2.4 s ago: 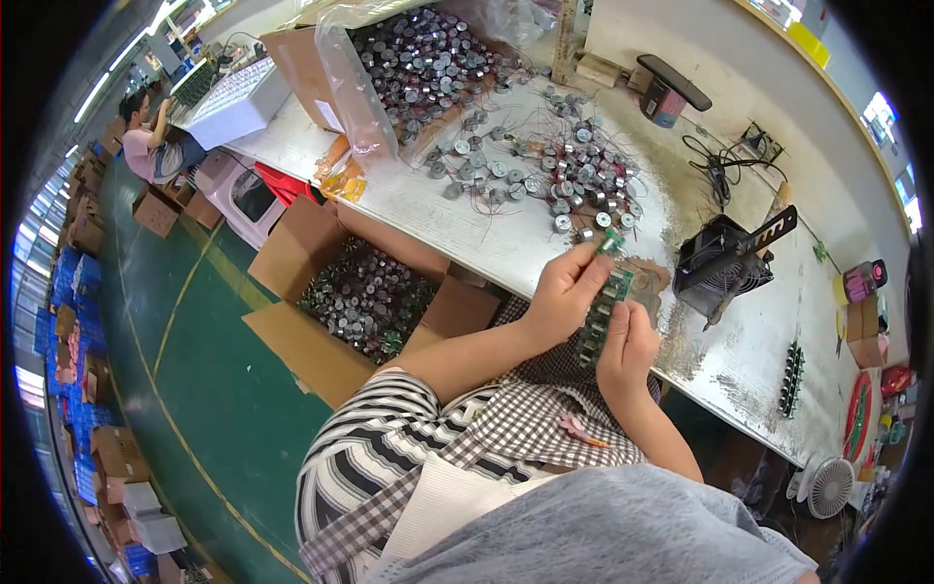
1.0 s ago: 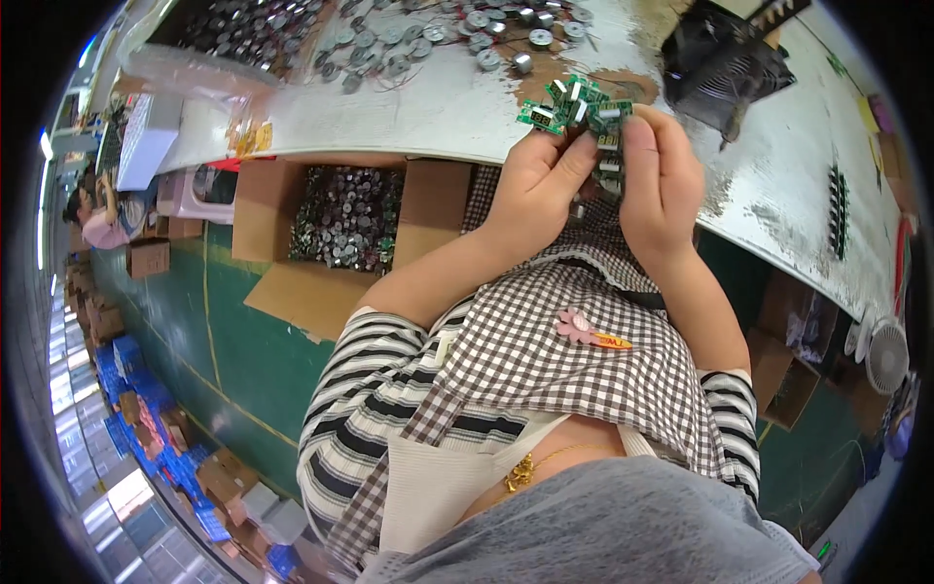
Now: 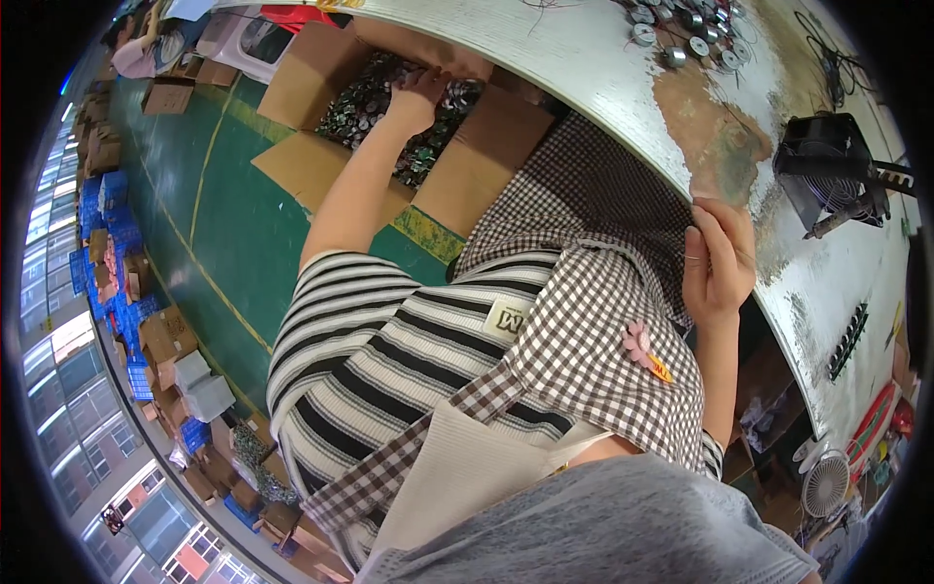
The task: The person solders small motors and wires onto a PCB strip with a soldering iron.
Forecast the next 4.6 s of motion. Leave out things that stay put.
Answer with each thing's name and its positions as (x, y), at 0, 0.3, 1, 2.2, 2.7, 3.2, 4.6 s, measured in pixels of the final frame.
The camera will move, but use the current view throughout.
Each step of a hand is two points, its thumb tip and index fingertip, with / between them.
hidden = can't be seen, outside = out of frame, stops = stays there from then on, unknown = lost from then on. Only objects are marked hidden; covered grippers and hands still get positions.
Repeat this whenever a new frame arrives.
long green PCB strip: (846, 342) (846, 342) (847, 325) (773, 239) (797, 247) (808, 244) (823, 244)
thin solder wire: hidden hidden hidden (762, 269) (769, 262) (774, 255) (798, 258)
small silver motor with wires: hidden hidden hidden hidden hidden (700, 207) (727, 239)
left hand: (433, 97)/(446, 76) (488, 125)/(483, 123) (726, 299)/(723, 299) (749, 243)/(747, 234) (729, 67)/(736, 59) (744, 194)/(743, 197) (788, 237)/(786, 229)
right hand: (693, 225)/(701, 210) (778, 286)/(785, 279) (825, 354)/(826, 361) (755, 271)/(757, 267) (780, 269)/(782, 269) (778, 269)/(777, 272) (797, 270)/(800, 276)

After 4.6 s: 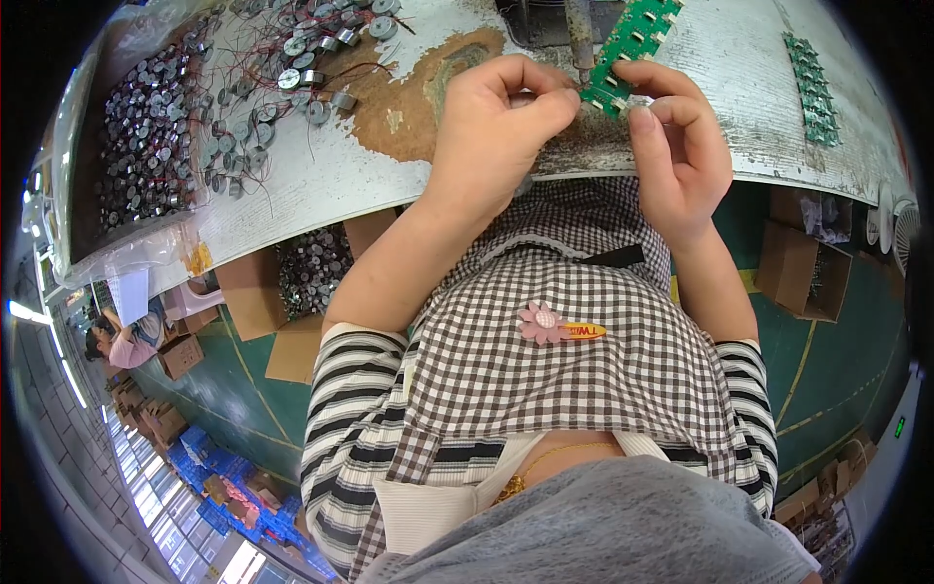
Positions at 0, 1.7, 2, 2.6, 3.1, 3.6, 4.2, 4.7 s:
long green PCB strip: (633, 44) (641, 45) (639, 66) (639, 84) (632, 85) (625, 72) (625, 72) (631, 67)
thin solder wire: (619, 99) (611, 106) hidden hidden hidden (600, 111) stops
small silver motor with wires: (522, 184) (523, 100) (543, 121) (453, 75) stops
small silver motor with wires: (344, 102) (344, 102) (344, 102) (344, 102) (413, 145) (498, 206) (501, 131) (516, 97)
left hand: (579, 98)/(573, 90) (572, 94)/(564, 98) (574, 111)/(567, 110) (286, 86)/(272, 91) (337, 77)/(329, 76) (501, 140)/(508, 139) (553, 115)/(542, 112) (569, 101)/(562, 101)
right hand: (633, 112)/(644, 113) (621, 116)/(637, 119) (630, 131)/(642, 131) (654, 111)/(653, 111) (648, 111)/(648, 114) (616, 120)/(624, 118) (612, 122)/(623, 123) (616, 116)/(630, 117)

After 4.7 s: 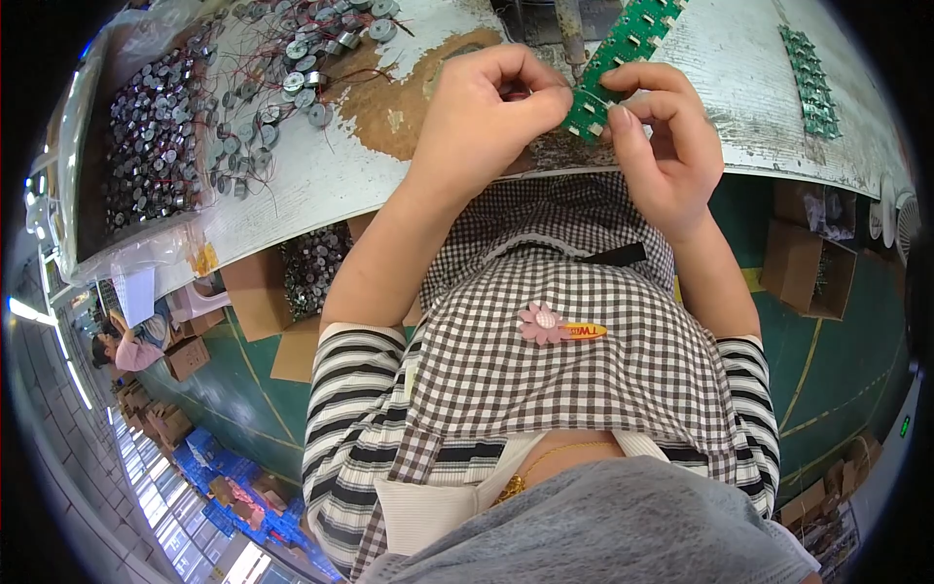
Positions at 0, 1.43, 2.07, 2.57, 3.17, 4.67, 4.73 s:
long green PCB strip: (625, 61) (619, 64) (613, 90) (604, 88) (606, 93) (602, 81) (602, 82)
small silver motor with wires: (514, 95) (519, 103) (450, 103) stops
left hand: (564, 96)/(558, 97) (569, 92)/(561, 94) (330, 53)/(334, 50) (254, 56)/(268, 61) (336, 57)/(345, 47) (548, 106)/(539, 99) (548, 108)/(541, 100)
right hand: (612, 110)/(625, 110) (608, 110)/(619, 110) (636, 103)/(633, 104) (622, 98)/(623, 101) (623, 102)/(627, 105) (608, 114)/(618, 113) (608, 111)/(619, 112)

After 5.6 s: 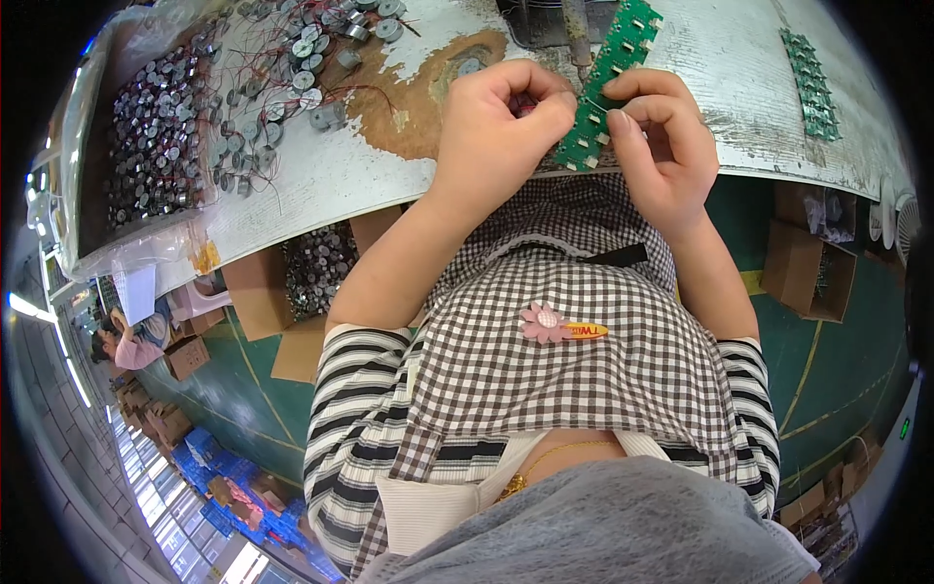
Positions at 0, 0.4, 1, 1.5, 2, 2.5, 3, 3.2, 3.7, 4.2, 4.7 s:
small silver motor with wires: (521, 105) (518, 104) (521, 112) (522, 111) (524, 107) (557, 109) (466, 93) stops
left hand: (570, 99)/(568, 100) (569, 98)/(565, 94) (563, 103)/(558, 106) (569, 108)/(560, 103) (571, 102)/(562, 98) (586, 116)/(577, 111) (241, 73)/(240, 78) (235, 62)/(235, 64) (527, 110)/(527, 112) (566, 111)/(557, 105) (565, 106)/(559, 100)
right hand: (611, 113)/(622, 114) (612, 114)/(622, 114) (606, 118)/(616, 119) (609, 113)/(617, 111) (605, 105)/(615, 105) (638, 95)/(644, 96) (642, 89)/(641, 90) (643, 91)/(642, 92) (605, 109)/(611, 105) stops

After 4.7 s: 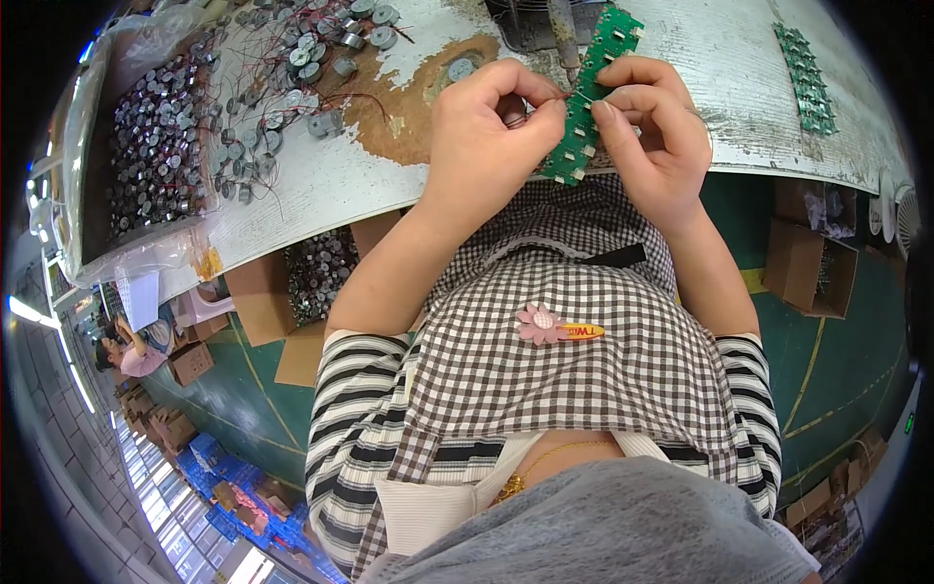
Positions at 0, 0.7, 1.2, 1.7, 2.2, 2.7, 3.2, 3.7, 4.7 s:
long green PCB strip: (590, 95) (589, 104) (587, 96) (598, 121) (588, 122) (588, 124) (589, 124) (586, 124) (580, 123)
thin solder wire: (585, 98) (596, 116) (581, 93) hidden hidden hidden hidden hidden (585, 106)
small silver motor with wires: (512, 115) (514, 119) (514, 102) (501, 108) (488, 115) stops
small silver motor with wires: hidden hidden hidden hidden hidden hidden hidden (415, 127) (513, 114)
left hand: (557, 109)/(551, 104) (562, 115)/(551, 113) (559, 103)/(548, 102) (551, 104)/(543, 88) (356, 111)/(325, 116) (363, 147)/(348, 144) (244, 87)/(254, 75) (403, 95)/(401, 81) (559, 111)/(551, 109)
right hand: (599, 107)/(609, 104) (603, 122)/(616, 118) (593, 105)/(603, 101) (629, 95)/(633, 93) (631, 90)/(631, 91) (629, 91)/(630, 94) (627, 93)/(629, 93) (626, 95)/(629, 97) (601, 114)/(610, 111)

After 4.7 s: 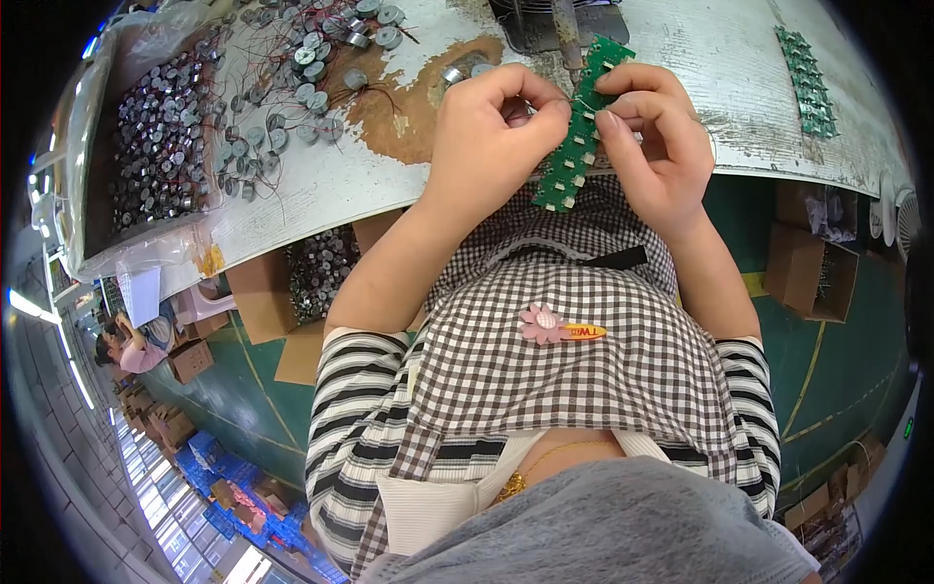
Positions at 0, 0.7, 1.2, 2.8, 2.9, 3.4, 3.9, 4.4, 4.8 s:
long green PCB strip: (582, 124) (585, 126) (579, 131) (579, 131) (596, 132) (585, 146) (585, 146) (582, 146) (567, 154)
small silver motor with wires: (517, 115) (524, 118) (516, 126) (522, 113) (544, 112) (496, 144) stops
small silver motor with wires: (355, 79) (355, 79) (355, 79) (355, 79) (355, 79) hidden hidden hidden (450, 176)
left hand: (562, 112)/(554, 110) (565, 113)/(562, 111) (559, 119)/(554, 117) (558, 100)/(548, 106) (578, 110)/(567, 114) (360, 89)/(377, 61) (326, 49)/(332, 45) (417, 101)/(414, 84) (456, 102)/(462, 105)
right hand: (603, 116)/(613, 113) (604, 121)/(618, 114) (599, 123)/(607, 117) (599, 110)/(609, 103) (620, 106)/(632, 98) (628, 95)/(631, 94) (626, 95)/(632, 93) (623, 95)/(630, 95) (600, 116)/(607, 107)

